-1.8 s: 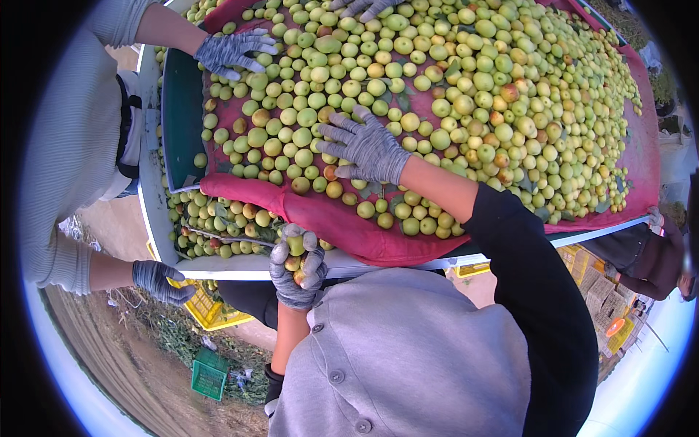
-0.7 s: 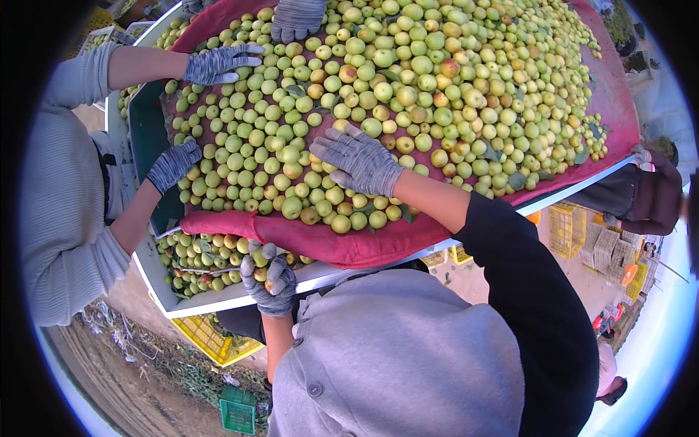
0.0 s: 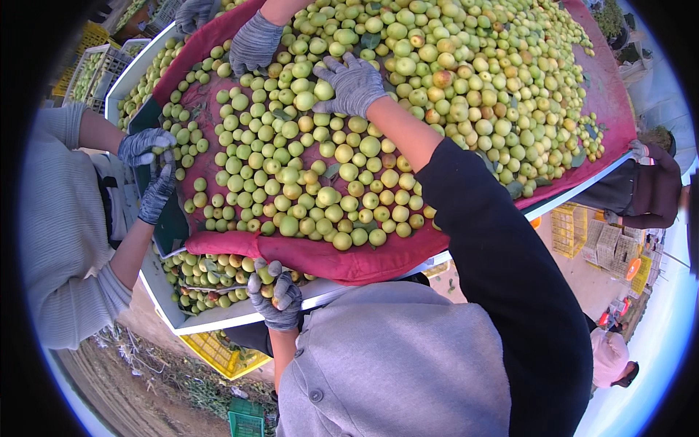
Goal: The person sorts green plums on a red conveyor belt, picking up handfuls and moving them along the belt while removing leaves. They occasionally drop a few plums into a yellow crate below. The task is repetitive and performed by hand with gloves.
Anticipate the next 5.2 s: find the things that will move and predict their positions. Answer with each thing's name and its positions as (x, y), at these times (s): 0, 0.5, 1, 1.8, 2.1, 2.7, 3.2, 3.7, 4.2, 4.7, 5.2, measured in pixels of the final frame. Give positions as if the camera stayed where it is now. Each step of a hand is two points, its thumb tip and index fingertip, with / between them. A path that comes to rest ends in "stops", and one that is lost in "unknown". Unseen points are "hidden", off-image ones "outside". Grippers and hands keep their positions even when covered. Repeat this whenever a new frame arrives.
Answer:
handful of green and reddish plums: (270, 286) (271, 286) (274, 287) (294, 260) (288, 263) (280, 268) (285, 264) (292, 264) (281, 272) (277, 268) (278, 277)
green plum: hidden hidden (374, 72) (287, 245) (280, 250) (271, 255) (276, 249) (281, 254) (271, 263) (266, 260) (267, 269)
large pale green plum: hidden hidden hidden hidden hidden hidden (324, 172) (303, 252) (290, 261) (285, 258) (285, 266)
left hand: (251, 276)/(259, 264) (252, 278)/(259, 264) (249, 275)/(262, 259) (267, 244)/(284, 219) (267, 247)/(271, 224) (253, 259)/(264, 233) (260, 248)/(273, 223) (262, 254)/(278, 230) (263, 263)/(275, 246) (273, 259)/(274, 234) (254, 269)/(263, 250)
right hand: (315, 108)/(320, 65) (409, 30)/(405, 23) (377, 62)/(367, 62) (301, 205)/(301, 211) (334, 117)/(322, 117) (336, 78)/(341, 60) (338, 166)/(304, 149) (349, 209)/(340, 154) (314, 190)/(302, 137) (419, 120)/(436, 69) (373, 141)/(365, 99)

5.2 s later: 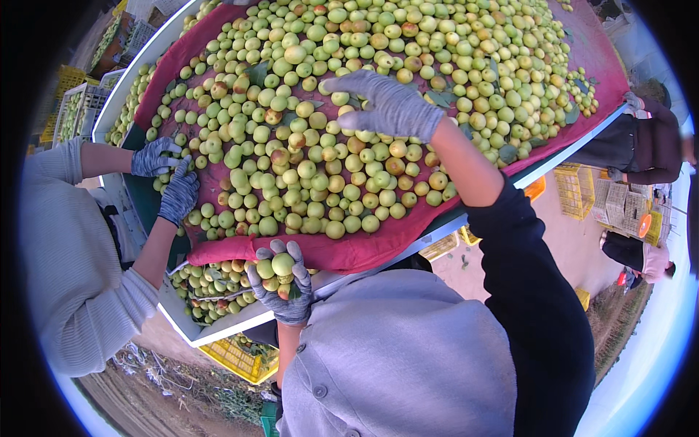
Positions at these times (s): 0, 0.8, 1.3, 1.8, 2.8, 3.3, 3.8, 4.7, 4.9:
handful of green and reddish plums: (277, 275) (283, 265) (291, 260) (278, 265) (285, 270) (283, 266) (298, 232) (299, 229) (304, 223)
green plum: (265, 269) (273, 259) (280, 253) (267, 258) (273, 263) (272, 258) (286, 220) (283, 217) (287, 210)
large pale green plum: (283, 263) (290, 253) (298, 251) (284, 253) (294, 260) (293, 255) (309, 219) (303, 212) (308, 205)
left hand: (254, 271)/(259, 251) (273, 258)/(272, 236) (262, 255)/(280, 236) (290, 254)/(283, 233) (295, 259)/(295, 234) (287, 252)/(289, 227) (273, 216)/(291, 192) (268, 216)/(286, 185) (272, 208)/(293, 176)
right hand: (349, 125)/(336, 85) (349, 187)/(345, 139) (431, 130)/(437, 96) (409, 204)/(402, 147) (448, 46)/(461, 30) (385, 98)/(379, 77) (457, 126)/(463, 113) (389, 43)/(394, 34) (366, 102)/(372, 84)

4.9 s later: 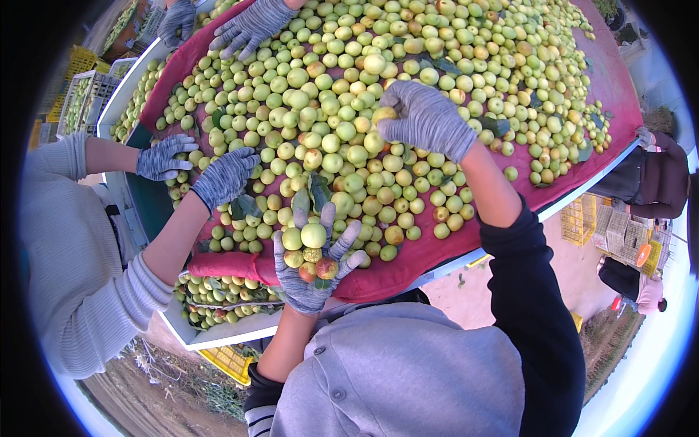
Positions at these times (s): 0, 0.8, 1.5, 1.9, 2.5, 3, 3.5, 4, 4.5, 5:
handful of green and reddish plums: (309, 252) (285, 283) (275, 300) (290, 286) (280, 310) (247, 368) hidden hidden hidden hidden
green plum: (293, 238) (264, 275) (254, 294) (270, 276) (259, 304) hidden hidden hidden hidden hidden
large pale green plum: (313, 235) (282, 268) (270, 285) (287, 271) (274, 298) hidden hidden hidden hidden hidden
yellow-brown plum: (384, 118) (302, 279) (291, 292) (306, 281) (295, 308) hidden hidden hidden hidden hidden
green plum: hidden hidden hidden (300, 272) (286, 289) hidden hidden hidden hidden hidden
handful of green plums: hidden hidden hidden hidden hidden hidden (255, 233) (270, 238) (286, 243) (301, 249)
left hand: (277, 233)/(301, 204) (251, 280)/(261, 254) (241, 296)/(244, 271) (316, 283)/(299, 251) (248, 306)/(249, 286) (238, 379)/(223, 364) (212, 354)/(202, 339) (300, 291)/(307, 281) (347, 263)/(337, 244) (306, 264)/(297, 236)
right hand: (381, 132)/(389, 111) (288, 137)/(289, 94) (262, 141)/(262, 135) (304, 283)/(290, 258) (278, 237)/(255, 229) (249, 174)/(248, 163) (250, 223)/(245, 231) (409, 134)/(414, 107) (385, 184)/(379, 146) (331, 225)/(328, 214)

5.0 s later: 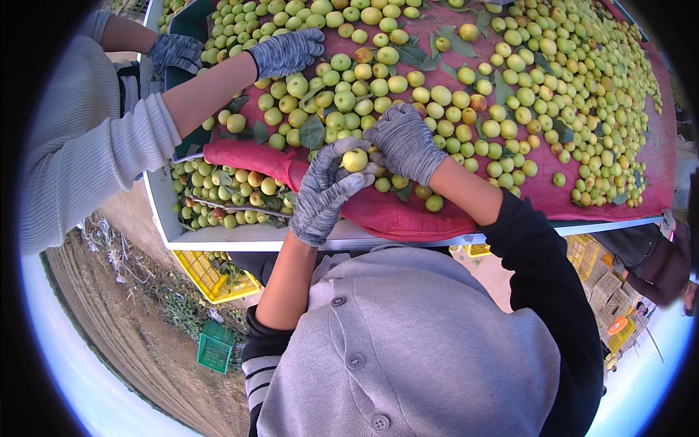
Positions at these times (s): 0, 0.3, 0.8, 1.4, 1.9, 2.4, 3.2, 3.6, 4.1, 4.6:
handful of green plums: (355, 160) (350, 174) (349, 213) (350, 188) (341, 179) (377, 132) (335, 173) (337, 174) (334, 177) (334, 179)
left hand: (356, 178)/(354, 146) (350, 168)/(363, 153) (350, 203)/(357, 189) (347, 181)/(361, 169) (334, 157)/(355, 161) (344, 107)/(376, 113) (313, 146)/(326, 171) (326, 148)/(330, 170) stops
right hand: (380, 154)/(380, 142) (375, 178)/(374, 145) (487, 170)/(506, 124) (515, 38)/(511, 22) (506, 24)/(514, 19) (571, 57)/(577, 44) (505, 28)/(507, 10) (392, 84)/(383, 55) (571, 107)/(578, 100) (525, 141)/(535, 116)

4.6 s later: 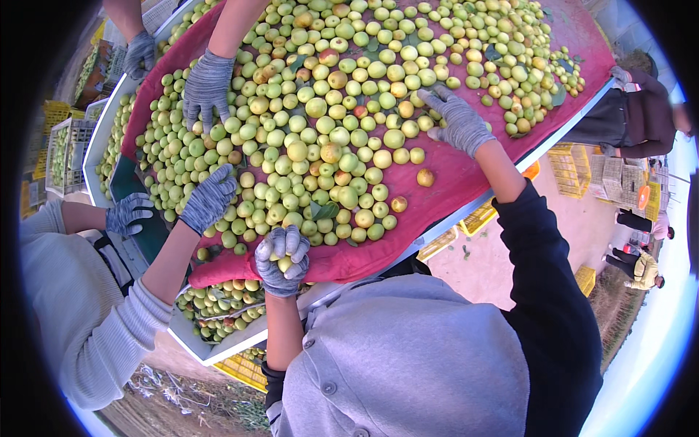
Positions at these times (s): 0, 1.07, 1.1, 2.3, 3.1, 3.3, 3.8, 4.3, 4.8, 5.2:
handful of green plums: (283, 260) hidden hidden (280, 259) (268, 251) (273, 252) (271, 239) (257, 260) (275, 256) (275, 280)
large red-and-yellow plum: hidden hidden hidden hidden hidden hidden (267, 214) (256, 235) (276, 226) (223, 214)
left hand: (262, 243)/(276, 256) (305, 209)/(306, 178) (295, 208)/(292, 176) (268, 235)/(280, 233) (247, 239)/(257, 211) (248, 242)/(258, 213) (241, 242)/(257, 206) (235, 267)/(237, 226) (280, 253)/(273, 219) (253, 281)/(247, 254)
right hand: (432, 118)/(426, 90) (397, 101)/(399, 57) (382, 100)/(384, 56) (260, 92)/(260, 78) (338, 71)/(339, 54) (312, 75)/(303, 57) (279, 217)/(262, 191) (304, 183)/(287, 159) (281, 241)/(266, 213) (225, 192)/(207, 198)

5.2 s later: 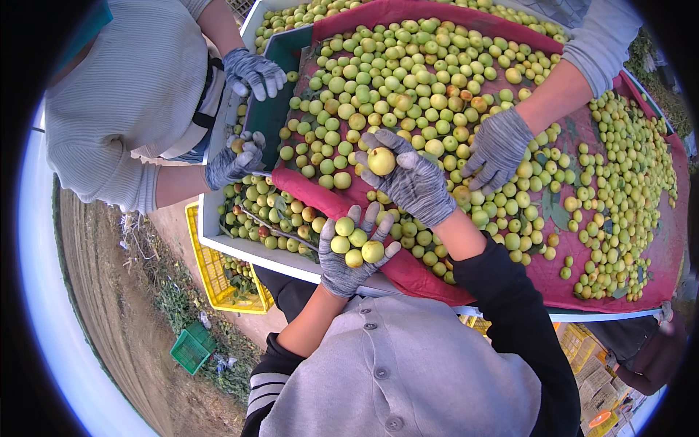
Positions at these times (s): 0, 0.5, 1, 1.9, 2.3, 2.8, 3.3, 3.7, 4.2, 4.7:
handful of green plums: (355, 243) (333, 261) (336, 259) (339, 254) (338, 257) (340, 257) (342, 252) (336, 249) (283, 316) (282, 364)
large red-and-yellow plum: (381, 161) (328, 137) (312, 129) hidden hidden hidden hidden hidden hidden hidden
left hand: (334, 226)/(355, 204) (305, 246)/(325, 227) (306, 244)/(328, 226) (309, 238)/(333, 220) (306, 244)/(331, 223) (307, 243)/(333, 224) (312, 237)/(338, 215) (307, 237)/(325, 214) (259, 316)/(258, 295) (270, 367)/(261, 353)
right hand: (404, 150)/(377, 136) (364, 106)/(319, 102) (384, 106)/(341, 103) (387, 174)/(391, 139) (440, 51)/(460, 27) (383, 131)/(378, 114) (495, 137)/(512, 117) (376, 158)/(384, 128) (437, 246)/(440, 192) (371, 166)/(349, 144)

